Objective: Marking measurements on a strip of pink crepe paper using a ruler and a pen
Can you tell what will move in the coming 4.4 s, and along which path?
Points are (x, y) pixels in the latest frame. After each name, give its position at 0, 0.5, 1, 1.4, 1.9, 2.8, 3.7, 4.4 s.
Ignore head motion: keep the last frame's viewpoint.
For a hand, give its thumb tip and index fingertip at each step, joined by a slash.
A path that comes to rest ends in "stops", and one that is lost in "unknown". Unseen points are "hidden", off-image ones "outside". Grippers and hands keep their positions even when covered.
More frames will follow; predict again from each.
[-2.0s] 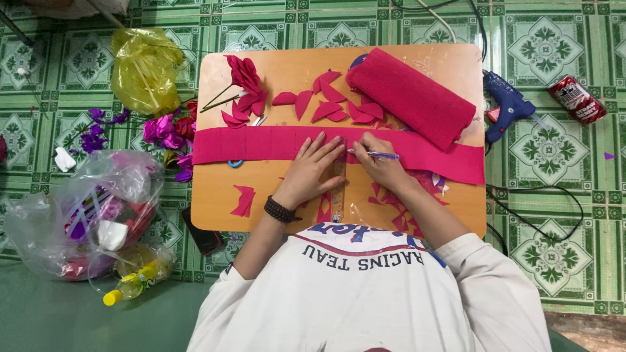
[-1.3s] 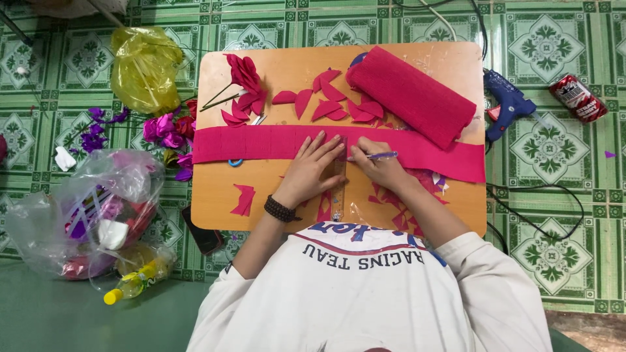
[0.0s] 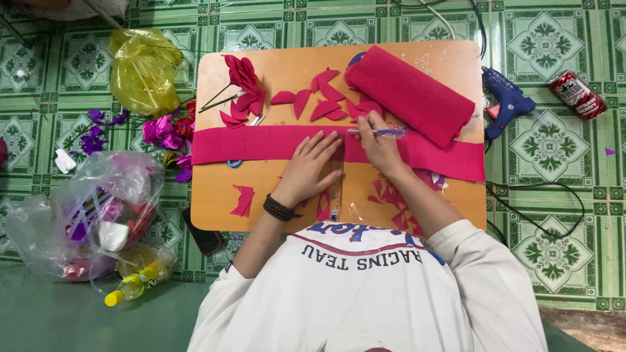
right hand: (360, 117)/(360, 131) (358, 123)/(361, 135) (357, 122)/(360, 135) (356, 122)/(359, 134) (354, 124)/(360, 136) (352, 128)/(359, 140) (356, 120)/(360, 130) (353, 122)/(357, 131)

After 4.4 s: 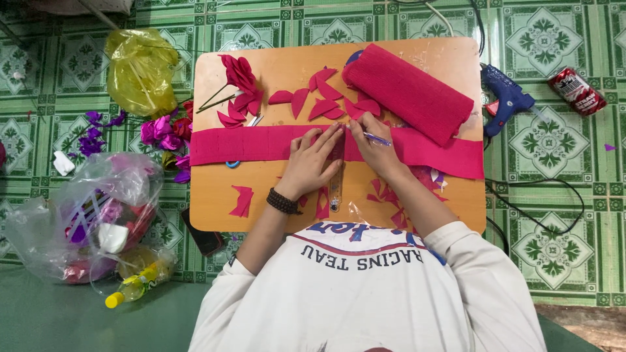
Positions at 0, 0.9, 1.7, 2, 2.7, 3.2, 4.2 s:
blue ballpoint pen: (372, 137) (369, 139) (370, 138) (384, 130) (407, 329) (373, 313) (373, 135)
clear plastic ruler: (337, 168) (337, 168) (337, 168) (337, 168) (323, 168) (327, 170) (333, 170)
left hand: (339, 162)/(342, 129) (340, 161)/(342, 128) (340, 161)/(342, 129) (340, 162)/(342, 130) (323, 162)/(327, 138) (329, 164)/(334, 140) (335, 163)/(338, 134)
right hand: (352, 121)/(356, 130) (349, 124)/(354, 130) (351, 124)/(356, 131) (365, 118)/(362, 133) (347, 320)/(392, 327) (370, 321)/(389, 315) (352, 129)/(357, 129)

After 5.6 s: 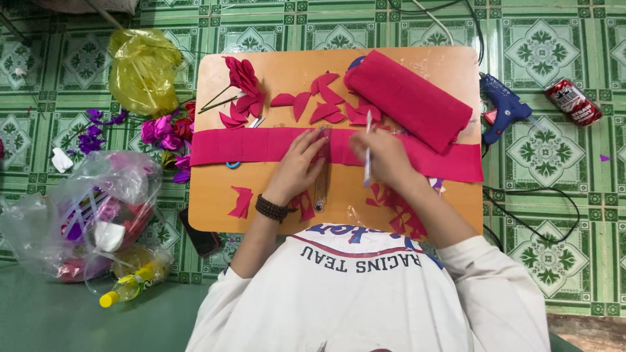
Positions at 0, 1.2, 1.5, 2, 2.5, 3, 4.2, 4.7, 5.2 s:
blue ballpoint pen: (368, 149) (365, 164) stops
clear plastic ruler: (324, 168) (331, 146) (353, 153) (371, 154) stops
long pink crepe paper strip: (337, 146) (326, 145) stops
left hand: (322, 160)/(326, 139) (296, 153)/(296, 136) (308, 156)/(317, 141) (322, 172)/(330, 151) (322, 169)/(326, 148) (321, 168)/(324, 150) (319, 165)/(324, 151) (328, 161)/(326, 151) (340, 177)/(342, 151)
right hand: (357, 148)/(354, 143) (364, 157)/(362, 155) (370, 157)/(364, 153) (355, 158)/(357, 153) (351, 157)/(354, 151) (352, 156)/(353, 154) (353, 156)/(355, 154) (353, 155)/(356, 155) (358, 158)/(358, 152)

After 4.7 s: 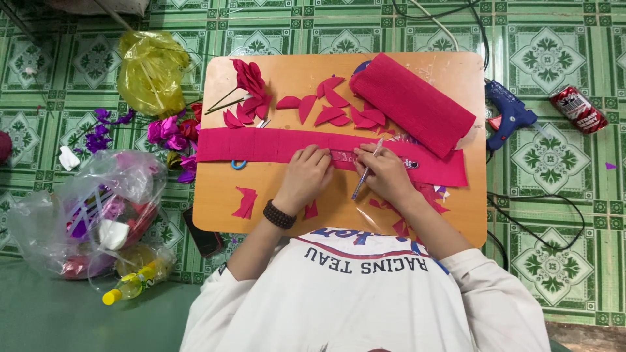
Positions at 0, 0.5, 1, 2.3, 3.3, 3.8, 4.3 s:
blue ballpoint pen: (368, 168) (370, 166) (376, 161) (385, 144) stops
left hand: (332, 166)/(330, 156) (343, 182)/(345, 156) (349, 183)/(346, 157) (359, 189)/(350, 158) stops
right hand: (356, 160)/(360, 161) (361, 163)/(362, 157) (364, 163)/(365, 151) (358, 142)/(366, 147) stops

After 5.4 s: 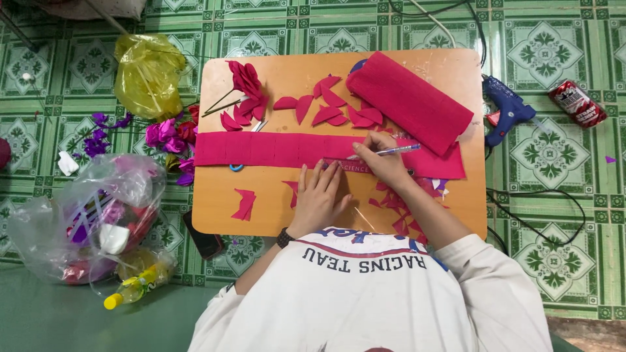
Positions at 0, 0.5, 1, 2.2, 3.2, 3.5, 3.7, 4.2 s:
left hand: (351, 197)/(342, 168) (348, 199)/(341, 170) (348, 199)/(342, 170) (350, 197)/(345, 168) (350, 198)/(346, 168) (350, 197)/(346, 167) (350, 197)/(345, 167) (340, 185)/(342, 161)
right hand: (355, 146)/(362, 153) (355, 144)/(363, 154) (354, 145)/(362, 154) (354, 149)/(364, 158) (355, 149)/(363, 156) (354, 147)/(363, 155) (353, 148)/(363, 156) (370, 145)/(360, 159)

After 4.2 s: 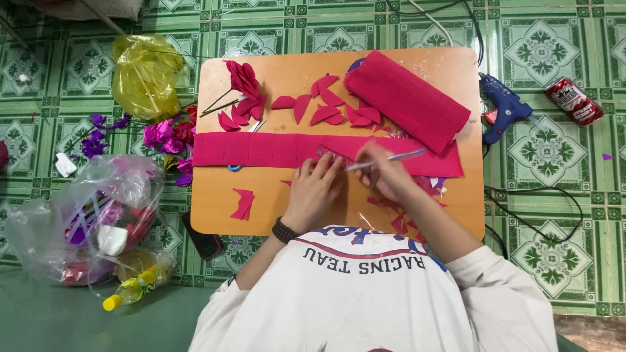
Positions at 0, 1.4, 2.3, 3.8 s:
blue ballpoint pen: (385, 160) (385, 146) (378, 154) (374, 165)
clear plastic ruler: (354, 168) (341, 181) stops
right hand: (368, 144)/(358, 159) (358, 132)/(363, 149) (351, 143)/(361, 156) (348, 151)/(364, 163)

